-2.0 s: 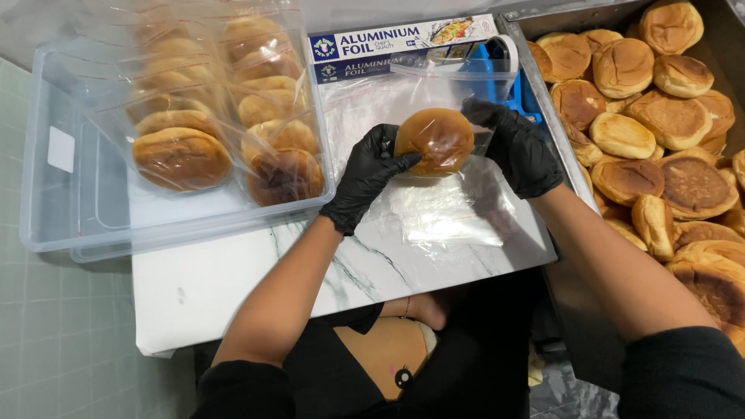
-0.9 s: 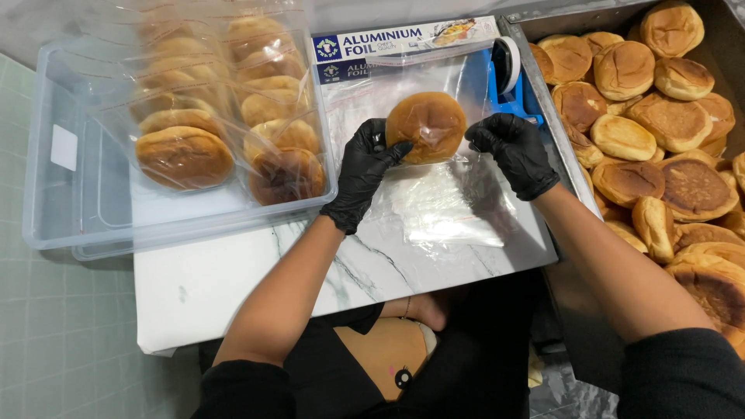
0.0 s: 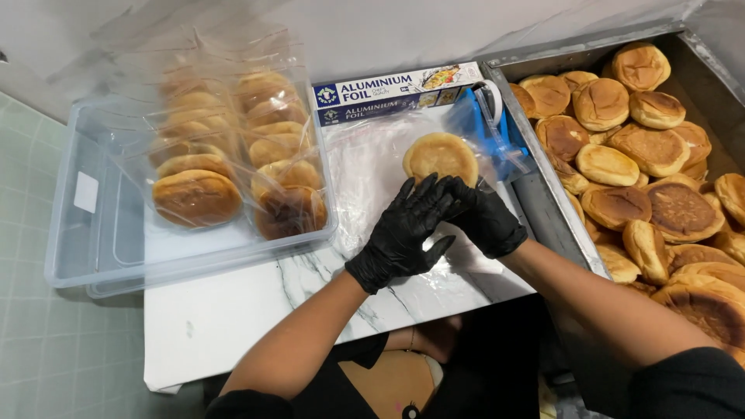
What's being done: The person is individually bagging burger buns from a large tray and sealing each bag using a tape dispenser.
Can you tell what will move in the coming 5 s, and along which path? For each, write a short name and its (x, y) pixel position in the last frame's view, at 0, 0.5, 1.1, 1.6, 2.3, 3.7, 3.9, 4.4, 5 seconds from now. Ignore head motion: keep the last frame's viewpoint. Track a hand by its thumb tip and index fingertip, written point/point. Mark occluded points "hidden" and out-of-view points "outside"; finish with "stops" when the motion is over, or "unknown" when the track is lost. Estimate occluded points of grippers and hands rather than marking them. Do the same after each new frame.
burger bun in a clear bag: (441, 162) (445, 164) (442, 169) (443, 166) (431, 163) (418, 158) (405, 151) (417, 176) (449, 174)
left hand: (455, 229)/(458, 190) (386, 163)/(372, 149) (398, 169)/(392, 168) (374, 160)/(378, 166) (408, 179)/(404, 168) (396, 169)/(395, 156) (391, 169)/(384, 155) (416, 190)/(400, 163) (429, 214)/(443, 181)
right hand: (456, 181)/(448, 179) (444, 162)/(448, 174) (444, 173)/(452, 171) (438, 168)/(450, 179) (451, 166)/(454, 163) (456, 181)/(463, 183) (469, 167)/(473, 173) (455, 190)/(434, 173) (457, 184)/(460, 165)

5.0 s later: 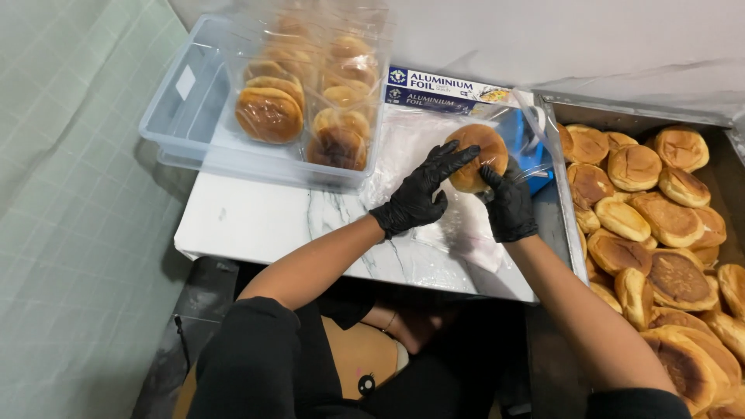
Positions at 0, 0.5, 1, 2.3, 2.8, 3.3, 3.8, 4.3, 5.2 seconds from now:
burger bun in a clear bag: (476, 157) (432, 188) (318, 148) (263, 135) stops
left hand: (450, 184)/(471, 152) (410, 201)/(401, 150) (299, 163)/(295, 129) (288, 166)/(271, 174) (305, 174)/(275, 173) (439, 185)/(443, 153) (430, 177)/(431, 152) (461, 222)/(470, 184) (434, 166)/(433, 162)
right hand: (480, 165)/(487, 153) (443, 190)/(451, 159) (459, 190)/(444, 162) (441, 213)/(438, 201) (439, 220)/(438, 207) (446, 220)/(445, 209) (451, 202)/(450, 194) (482, 179)/(478, 174) (479, 176)/(480, 173)

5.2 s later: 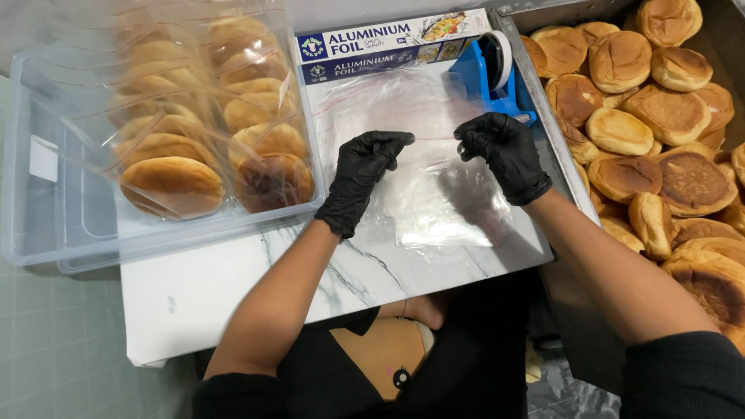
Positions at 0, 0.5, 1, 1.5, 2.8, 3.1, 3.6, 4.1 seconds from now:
empty clear plastic bag: (440, 184) (442, 191) (443, 190) (443, 192) (431, 161) (431, 172) (436, 183) (437, 192)
left hand: (405, 142)/(402, 136) (410, 154)/(402, 155) (419, 158)/(418, 140) (409, 151)/(404, 155) (364, 134)/(351, 106) (402, 143)/(394, 114) (416, 155)/(414, 135) (411, 150)/(414, 155)
right hand: (464, 135)/(463, 128) (458, 147)/(464, 134) (466, 137)/(470, 135) (455, 149)/(457, 136) (462, 150)/(475, 95) (453, 154)/(461, 108) (453, 148)/(455, 134) (461, 144)/(465, 145)

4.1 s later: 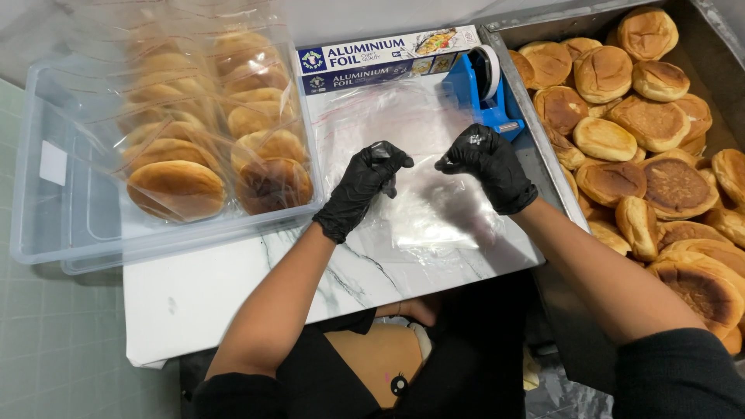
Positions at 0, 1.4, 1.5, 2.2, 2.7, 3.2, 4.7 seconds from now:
empty clear plastic bag: (431, 196) (434, 194) (438, 195) (440, 195) (447, 199) (445, 194) (447, 192)
creased golden burger bun: (603, 73) (603, 73) (603, 73) (603, 73) (608, 71) (616, 42) (559, 54)
small dark-topped burger bun: (660, 80) (660, 80) (660, 80) (660, 80) (660, 80) (660, 80) (654, 37)
left hand: (405, 155)/(408, 159) (389, 147)/(385, 156) (391, 148)/(388, 156) (394, 162)/(398, 163) (397, 163)/(399, 165) (394, 163)/(395, 160) (396, 165)/(401, 167)
right hand: (452, 150)/(457, 150) (463, 134)/(456, 150) (466, 131)/(456, 145) (624, 89)/(624, 90) (593, 79)/(632, 45) (584, 62)/(640, 17) (639, 44)/(670, 24)

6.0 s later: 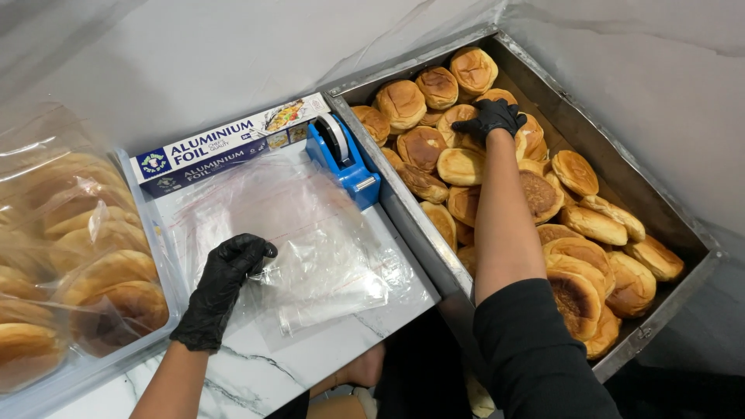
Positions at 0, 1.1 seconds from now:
left hand: (265, 245)/(265, 242) (251, 251)/(258, 249)
right hand: (458, 124)/(473, 103) (405, 155)/(409, 138)

